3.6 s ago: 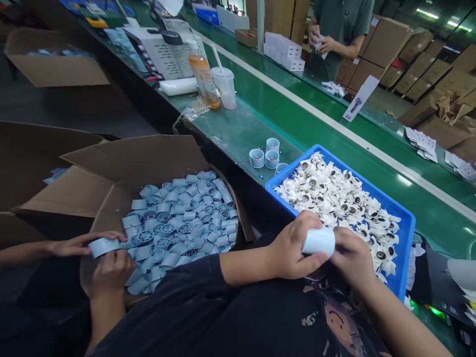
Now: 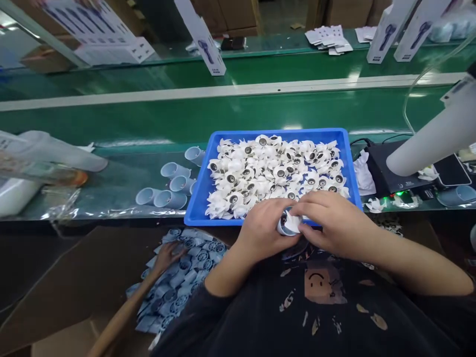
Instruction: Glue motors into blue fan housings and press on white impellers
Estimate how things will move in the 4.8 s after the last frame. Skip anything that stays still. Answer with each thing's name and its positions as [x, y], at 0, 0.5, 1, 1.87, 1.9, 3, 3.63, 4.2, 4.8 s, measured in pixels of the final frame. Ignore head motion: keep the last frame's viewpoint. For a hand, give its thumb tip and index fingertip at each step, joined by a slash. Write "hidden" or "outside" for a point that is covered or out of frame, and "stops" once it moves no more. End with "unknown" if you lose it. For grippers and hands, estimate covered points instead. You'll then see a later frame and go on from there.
light blue fan housing: [288, 223] [278, 223] [280, 234] [257, 239] [255, 241] [280, 231] [264, 235] [281, 220] [164, 200]
left hand: [301, 223]/[299, 207] [282, 220]/[282, 206] [289, 230]/[289, 218] [270, 256]/[268, 217] [269, 262]/[267, 219] [288, 244]/[280, 220] [277, 261]/[263, 219] [263, 207]/[253, 193] [163, 209]/[148, 192]
right hand: [301, 223]/[290, 217] [278, 220]/[275, 220] [273, 233]/[276, 236] [267, 236]/[268, 232] [267, 238]/[268, 234] [284, 232]/[281, 233] [292, 236]/[281, 242] [294, 181]/[278, 189] [310, 202]/[300, 187]

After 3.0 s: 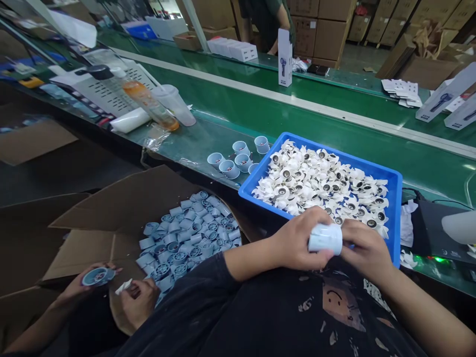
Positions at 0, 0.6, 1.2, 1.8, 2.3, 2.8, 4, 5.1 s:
light blue fan housing: [325, 239] [317, 235] [328, 230] [248, 172] [301, 185] [352, 231] [371, 259] [299, 186]
white glue dispenser with green cap: [460, 227] [460, 227] [460, 227] [460, 227] [460, 227] outside outside [466, 223]
left hand: [330, 254]/[330, 229] [324, 262]/[325, 222] [318, 212]/[310, 197] [250, 180]/[236, 162] [295, 187]/[298, 179] [351, 243]/[360, 215] [399, 278]/[388, 254] [311, 195]/[304, 174]
right hand: [330, 241]/[323, 241] [338, 248]/[331, 248] [354, 202]/[330, 202] [360, 226]/[348, 209] [350, 232]/[353, 219] outside unknown

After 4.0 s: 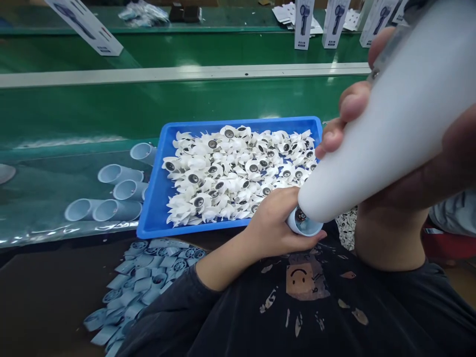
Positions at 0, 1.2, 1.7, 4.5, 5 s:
light blue fan housing: [144, 153] [144, 153] [144, 153] [142, 147] [37, 108]
light blue fan housing: [304, 222] [169, 189] [179, 187] [242, 109] [242, 109]
white glue dispenser with green cap: [394, 124] [355, 146] [355, 146] hidden [411, 149]
left hand: [327, 229]/[314, 210] [206, 193]/[195, 168] [227, 194]/[202, 169] [160, 146]/[151, 141] [96, 120]/[29, 86]

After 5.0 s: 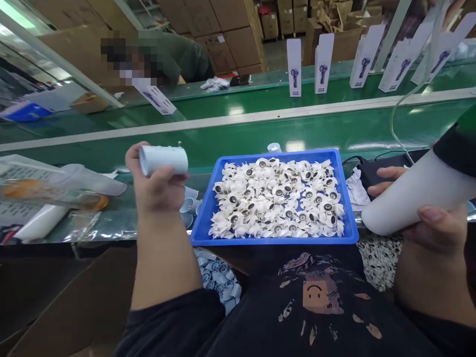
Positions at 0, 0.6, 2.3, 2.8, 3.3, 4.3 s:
light blue fan housing: [164, 160] [316, 256] [238, 215] [246, 215] [258, 231] [276, 242]
white glue dispenser with green cap: [424, 183] [374, 186] [354, 156] stops
left hand: [186, 163]/[159, 145] [334, 262]/[323, 242] [259, 218]/[246, 200] [264, 219]/[254, 199] [265, 242]/[260, 214] [285, 247]/[281, 231]

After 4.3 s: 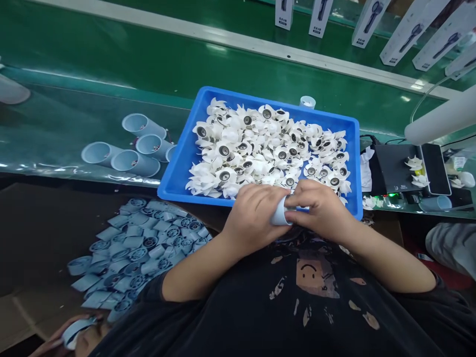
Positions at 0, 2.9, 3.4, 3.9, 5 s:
light blue fan housing: [281, 210] [287, 88] stops
light blue fan housing: [134, 163] [134, 163] [134, 163] hidden [325, 220]
white glue dispenser with green cap: [443, 118] [443, 118] [443, 118] outside hidden
left hand: [294, 217]/[292, 199] [77, 127]/[51, 104] [174, 141]/[133, 119] unknown

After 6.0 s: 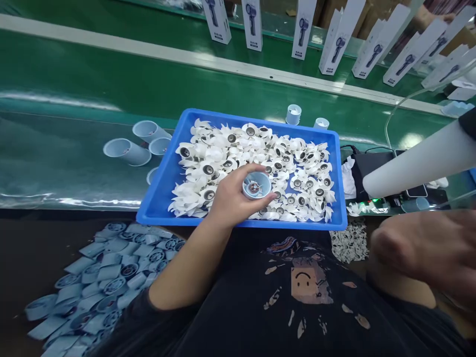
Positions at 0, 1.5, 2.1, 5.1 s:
light blue fan housing: [257, 185] [270, 205] [286, 233] [270, 105]
white impeller: hidden [307, 206] [291, 229] hidden
left hand: [277, 193]/[266, 173] [284, 213]/[282, 187] [302, 244]/[302, 216] unknown
right hand: [343, 185]/[357, 161] [310, 207]/[304, 198] [289, 230]/[284, 228] [367, 243]/[359, 239]

